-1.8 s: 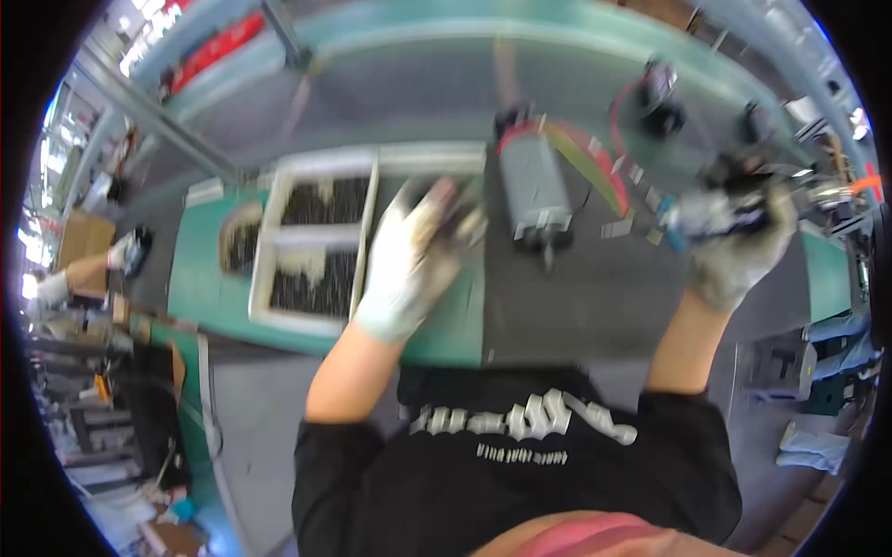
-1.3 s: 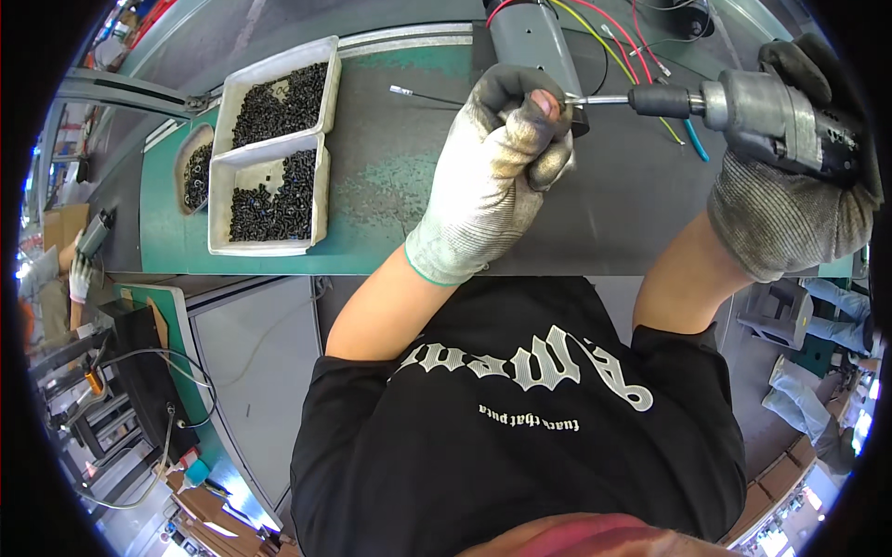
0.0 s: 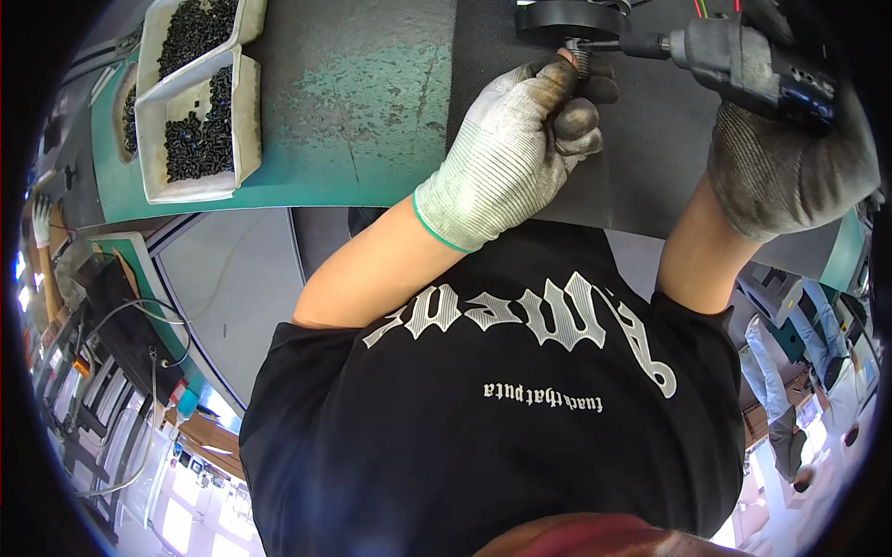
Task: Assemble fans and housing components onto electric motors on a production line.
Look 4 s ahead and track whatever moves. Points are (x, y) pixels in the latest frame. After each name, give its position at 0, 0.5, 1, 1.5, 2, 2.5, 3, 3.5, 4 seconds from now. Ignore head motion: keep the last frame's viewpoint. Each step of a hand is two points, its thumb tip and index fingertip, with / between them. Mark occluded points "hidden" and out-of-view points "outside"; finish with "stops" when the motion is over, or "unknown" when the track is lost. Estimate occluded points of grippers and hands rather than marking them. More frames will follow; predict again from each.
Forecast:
pneumatic screwdriver with orange hose: (753, 70) (729, 40) (780, 117) (784, 148) (781, 141) (778, 131) (757, 72) (738, 51) (843, 158)
gray electric motor with black fan and wires: (571, 14) (570, 9) (566, 17) (566, 17) (566, 17) (566, 17) (567, 10) (571, 6) outside
left hand: (560, 53)/(604, 69) (576, 52)/(596, 84) (452, 73)/(422, 62) (219, 89)/(207, 75) (563, 100)/(605, 91) (568, 78)/(613, 117) (571, 57)/(605, 79) (573, 54)/(597, 86) (166, 126)/(166, 124)
right hand: (787, 70)/(784, 28) (775, 48)/(788, 21) unknown

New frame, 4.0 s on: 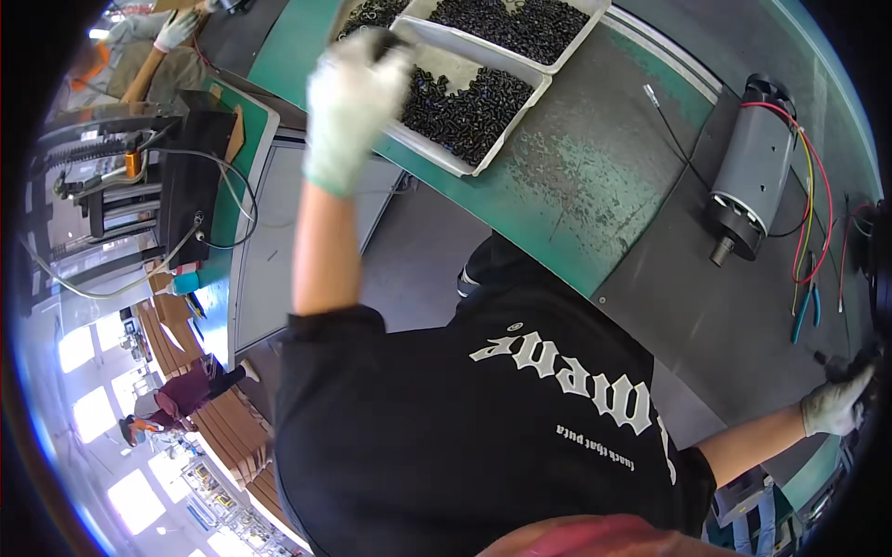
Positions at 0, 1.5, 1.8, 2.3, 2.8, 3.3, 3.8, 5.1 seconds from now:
blue-handled circlip pliers: (808, 299) (833, 320) (832, 323) (845, 262) (810, 194) (841, 364) (845, 311) (812, 309)
gray electric motor with black fan and wires: (753, 167) (753, 167) (753, 167) (753, 167) (748, 158) (787, 272) (758, 267) (842, 132)
small black circlip: hidden hidden (814, 244) (815, 256) (815, 267) (815, 276) (842, 330) hidden
left hand: (425, 57)/(414, 54) (799, 194)/(810, 152) (833, 232)/(855, 196) (840, 136)/(834, 114) (815, 120)/(767, 69) (776, 371)/(872, 269) (799, 384)/(868, 242) (284, 118)/(287, 111)

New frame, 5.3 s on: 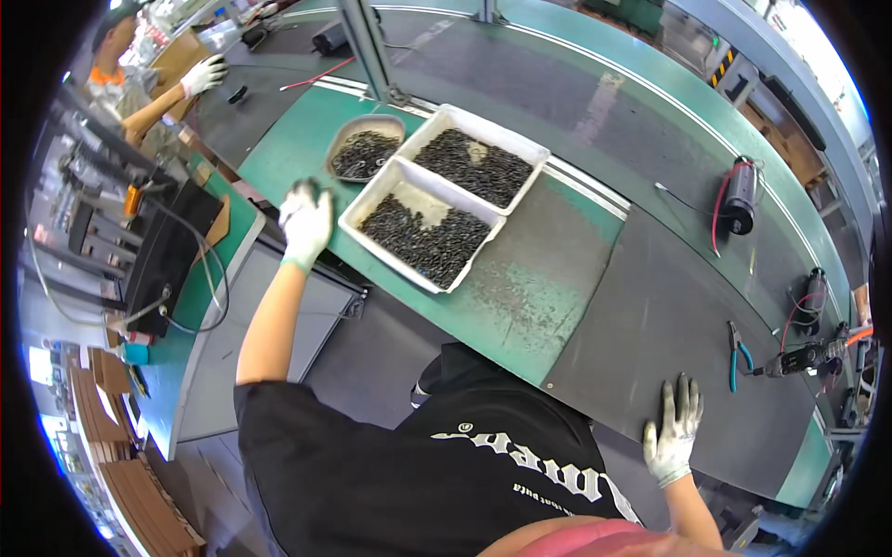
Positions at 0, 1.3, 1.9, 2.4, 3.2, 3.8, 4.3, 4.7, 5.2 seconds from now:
left hand: (325, 191)/(307, 179) (346, 186)/(328, 164) (364, 160)/(353, 151) (358, 155)/(343, 143) (350, 184)/(350, 142) (340, 166)/(323, 152) (361, 177)/(355, 149) (346, 180)/(328, 163) (312, 142)/(303, 135)
right hand: (655, 428)/(672, 386) (656, 428)/(675, 388) (659, 403)/(682, 372) (656, 369)/(688, 346) (674, 361)/(704, 345) (716, 390)/(735, 400) (707, 399)/(711, 410) (729, 391)/(746, 399) (707, 203)/(704, 201)

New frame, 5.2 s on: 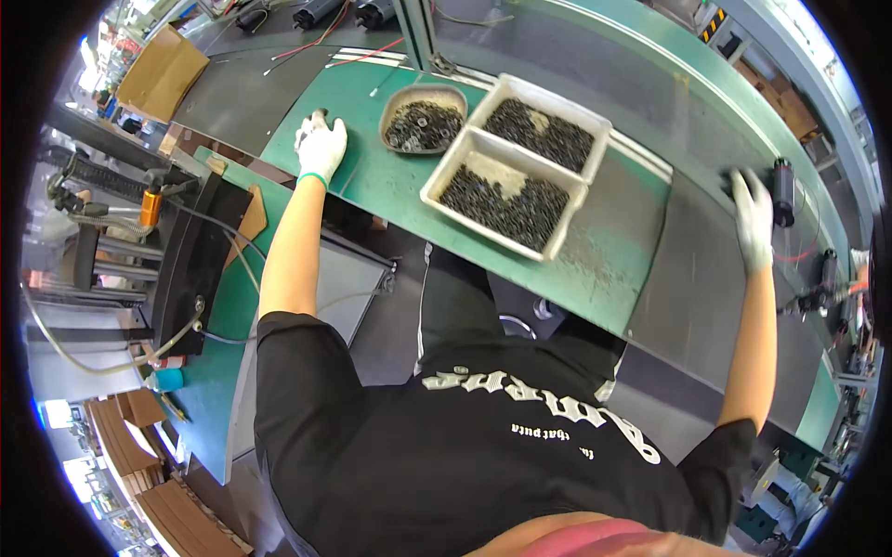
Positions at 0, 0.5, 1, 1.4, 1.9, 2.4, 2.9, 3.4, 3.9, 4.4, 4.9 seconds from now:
pneumatic screwdriver with orange hose: (818, 298) (818, 298) (818, 298) (818, 298) (818, 298) (818, 298) (818, 298) (818, 298) (818, 298) (807, 302) (800, 303)
gray electric motor with black fan and wires: (376, 13) (376, 13) (380, 0) (403, 1) (464, 10) (539, 33) (708, 203) (711, 231) stops
left hand: (336, 125)/(322, 118) (331, 125)/(305, 120) (330, 127)/(306, 120) (329, 125)/(306, 120) (330, 122)/(306, 117) (327, 124)/(302, 119) (322, 114)/(299, 110) (523, 113)/(511, 98) (516, 114)/(511, 101) (508, 112)/(503, 94) (715, 248)/(722, 250)
right hand: (733, 173)/(727, 169) (408, 14)/(402, 12) (358, 21)/(353, 28) (395, 22)/(397, 30) (423, 21)/(427, 24) (585, 70)/(599, 68) (691, 270)/(698, 276) (662, 289)/(667, 283) (802, 312)/(819, 317) (801, 304)/(805, 283) unknown

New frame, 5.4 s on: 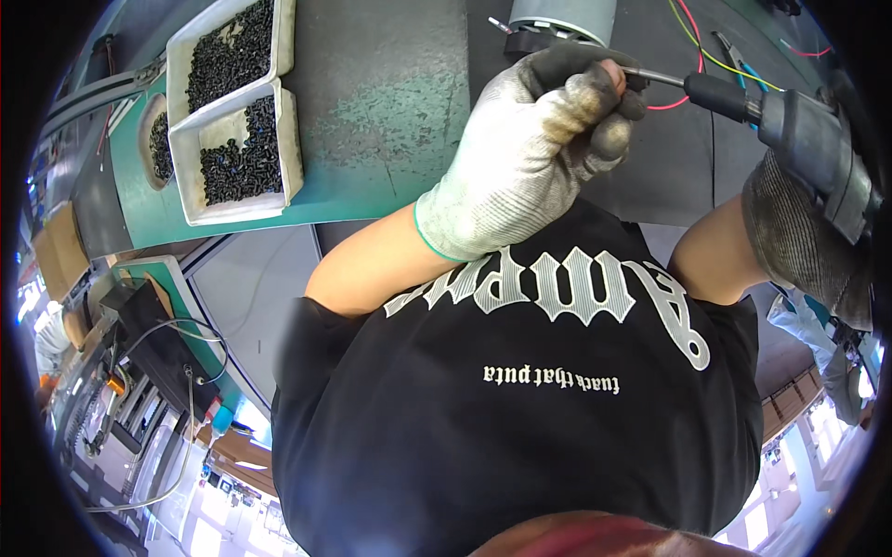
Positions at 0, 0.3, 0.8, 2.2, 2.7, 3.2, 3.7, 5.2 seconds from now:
pneumatic screwdriver with orange hose: (811, 134) (792, 151) (774, 170) (817, 117) (840, 129) (751, 157) (753, 157) (759, 122)
gray electric motor with black fan and wires: (560, 19) (560, 19) (560, 19) (560, 19) (560, 19) (560, 19) (588, 67) outside
left hand: (588, 53)/(620, 71) (590, 83)/(613, 92) (577, 126)/(601, 130) (709, 209)/(703, 175) (803, 168)/(801, 149) (515, 94)/(534, 103) (579, 94)/(618, 110) (600, 140)/(571, 127)

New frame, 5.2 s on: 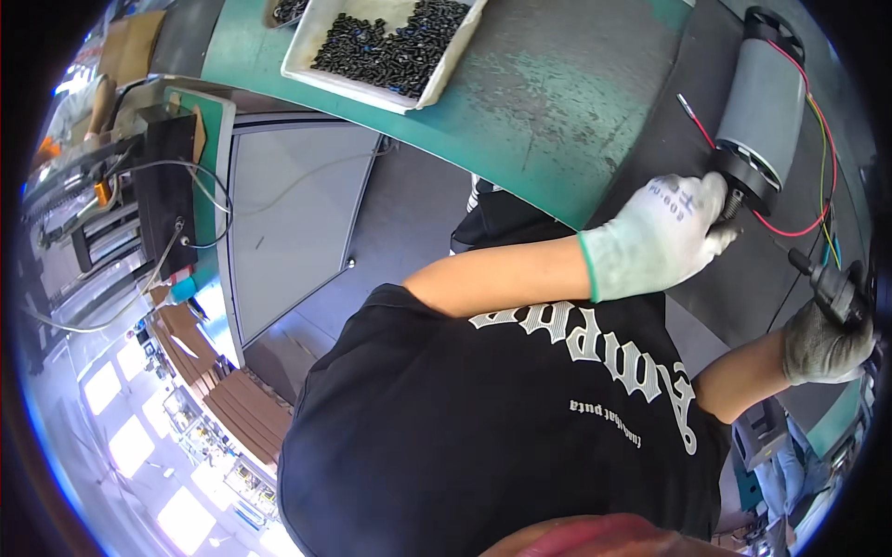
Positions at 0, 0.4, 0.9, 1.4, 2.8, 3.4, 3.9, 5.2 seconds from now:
pneumatic screwdriver with orange hose: (839, 292) (830, 299) (828, 306) (850, 347) (833, 261) hidden (864, 353) hidden
gray electric motor with black fan and wires: (761, 111) (759, 113) (759, 113) (759, 113) (749, 172) (777, 126) stops
left hand: (722, 236)/(704, 211) (382, 11)/(363, 4) (385, 10)/(368, 5) (731, 204)/(743, 201) (738, 213)/(738, 233) (729, 220)/(722, 244) outside outside

